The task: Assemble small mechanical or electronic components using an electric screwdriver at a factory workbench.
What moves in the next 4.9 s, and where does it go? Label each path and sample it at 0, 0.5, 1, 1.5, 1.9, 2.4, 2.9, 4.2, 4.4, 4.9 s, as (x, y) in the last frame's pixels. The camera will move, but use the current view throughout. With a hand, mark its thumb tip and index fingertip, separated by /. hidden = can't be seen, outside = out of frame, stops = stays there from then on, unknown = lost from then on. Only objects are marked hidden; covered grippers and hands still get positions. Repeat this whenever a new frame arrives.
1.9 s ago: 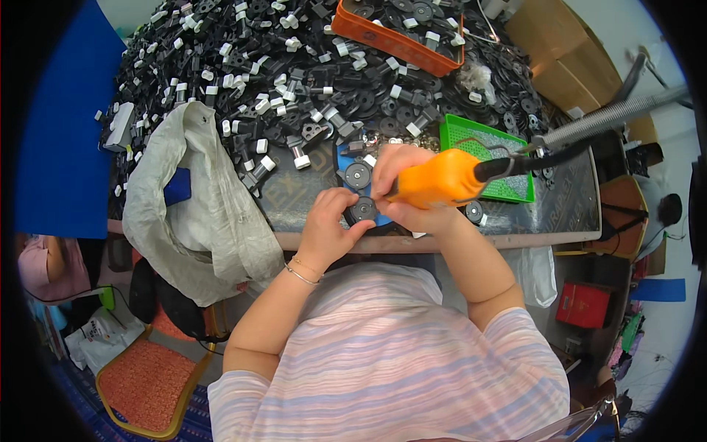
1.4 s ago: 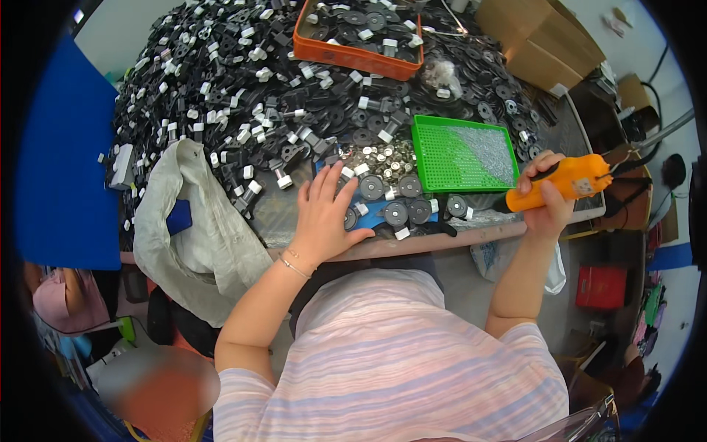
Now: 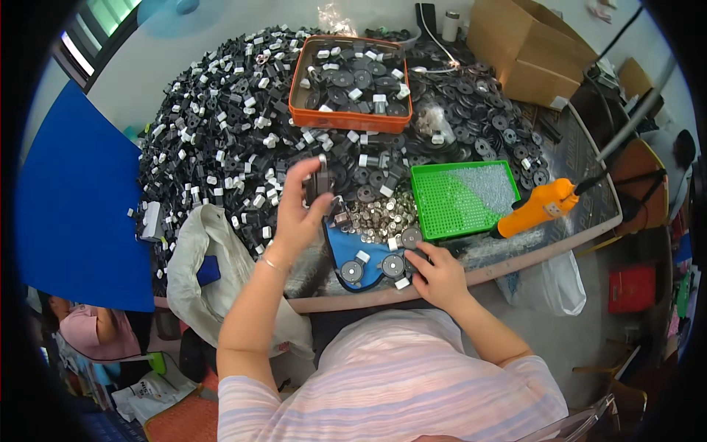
assembled black pulley bracket: (352, 271) (352, 271) (367, 268) (380, 264) (391, 269) (323, 90) hidden hidden hidden hidden
bunch of assembled pulley brackets: (402, 260) (404, 259) (406, 256) (401, 266) (373, 144) hidden hidden hidden hidden hidden
left hand: (328, 199)/(318, 164) (335, 177)/(327, 149) (397, 288)/(399, 264) (374, 281)/(385, 263) (380, 278)/(391, 265) (306, 98)/(308, 84) (294, 120)/(287, 108) (310, 220)/(293, 200) (371, 310)/(368, 289) (354, 285)/(351, 274)
right hand: (418, 274)/(409, 255) (417, 274)/(416, 259) (419, 260)/(420, 244) (400, 259)/(404, 250) (381, 133)/(377, 130) (372, 36)/(376, 30) (420, 158)/(422, 144) (385, 294)/(381, 277) (409, 284)/(409, 273) (419, 275)/(415, 267)

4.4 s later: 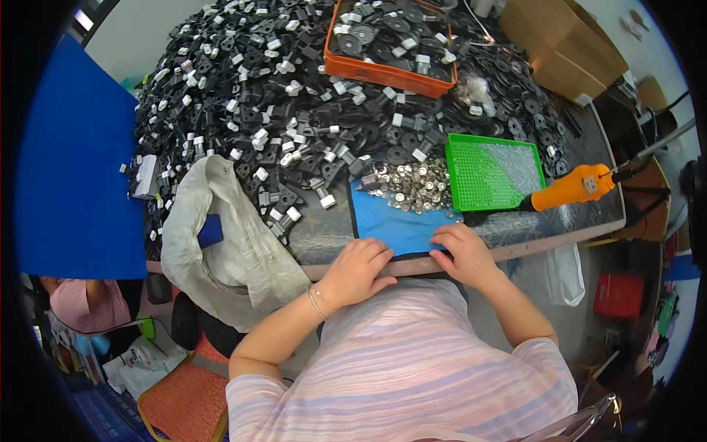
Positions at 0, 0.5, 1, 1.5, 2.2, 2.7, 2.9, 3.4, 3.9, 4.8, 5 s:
black bracket with white cap: hidden hidden hidden hidden hidden (371, 209) (374, 202) (360, 224) (357, 230) stops
black bracket with white cap: hidden hidden hidden hidden hidden (378, 232) (391, 222) (389, 224) (387, 226) (388, 220) (388, 220)
left hand: (392, 280)/(391, 257) (378, 253)/(375, 240) (392, 258)/(404, 249) (333, 211)/(324, 159) (295, 189)/(296, 177) (372, 236)/(371, 224) (388, 241)/(377, 217) (360, 259)/(355, 227) (353, 254)/(353, 238) (352, 174)/(354, 161) (341, 180)/(337, 163)
right hand: (433, 256)/(434, 244) (444, 247)/(441, 239) (404, 193)/(395, 185) (346, 182)/(334, 172) (328, 193)/(322, 168) (422, 237)/(414, 216) (426, 251)/(418, 222) (381, 241)/(374, 211) (392, 225)/(394, 198) (460, 236)/(459, 223) (447, 233)/(438, 227)

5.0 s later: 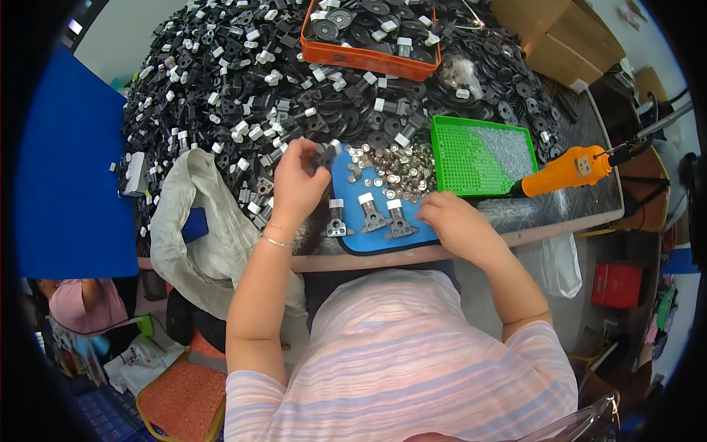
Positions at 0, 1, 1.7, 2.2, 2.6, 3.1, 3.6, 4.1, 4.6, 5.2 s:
black bracket with white cap: (336, 220) (342, 222) (326, 212) stops
black bracket with white cap: (441, 226) (432, 224) (421, 217) hidden hidden hidden hidden hidden hidden hidden
black bracket with white cap: (324, 155) hidden (374, 247) (372, 239) (370, 240) (363, 240) stops
left hand: (321, 170)/(316, 152) (340, 217)/(346, 207) (361, 247)/(360, 237) (363, 252)/(360, 231) (368, 257)/(361, 239) (348, 251)/(338, 239) (319, 238)/(309, 230) (332, 232)/(312, 218) (334, 233)/(322, 220) (328, 234)/(316, 221)
right hand: (432, 222)/(422, 215) (446, 232)/(444, 215) (433, 219)/(424, 211) (393, 199)/(397, 195) (376, 210)/(373, 202) (377, 208)/(369, 193) (366, 199)/(357, 183) (333, 216)/(333, 206) (333, 212)/(334, 196) (367, 186)/(361, 175)

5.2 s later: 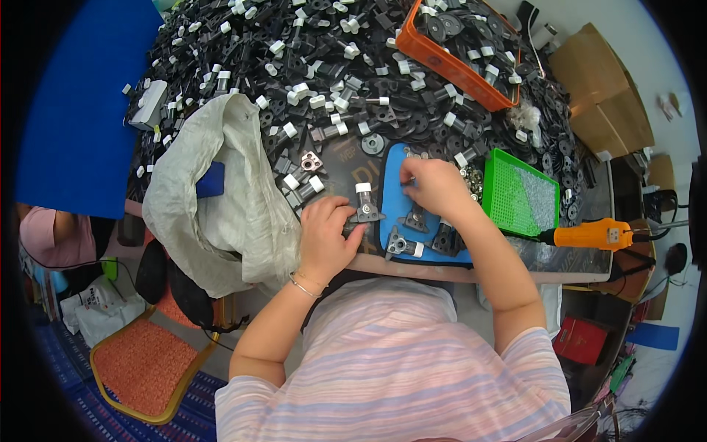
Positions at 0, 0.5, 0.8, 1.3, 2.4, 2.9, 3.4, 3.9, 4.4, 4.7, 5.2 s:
right hand: (410, 191)/(409, 179) (405, 246)/(406, 238) (405, 243)/(405, 232) (404, 244)/(402, 239) (443, 239)/(445, 224) (443, 239)/(444, 222) (444, 242)/(443, 221) (417, 181)/(415, 176) (462, 222)/(465, 214) (466, 234)/(469, 231) (462, 236)/(469, 230)

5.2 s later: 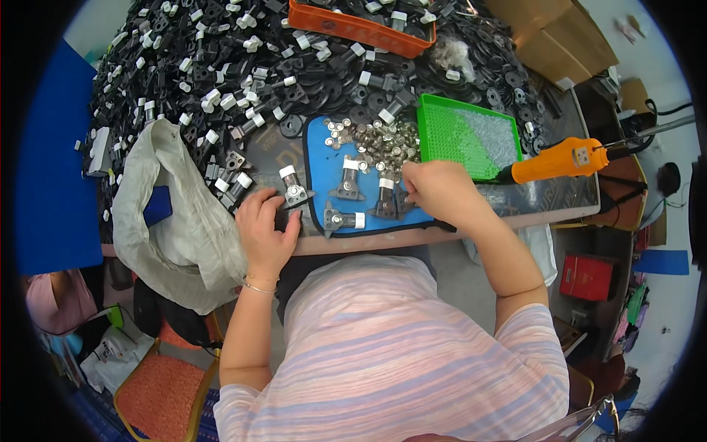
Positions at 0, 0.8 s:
right hand: (411, 197)/(417, 188) (430, 85)/(430, 77)

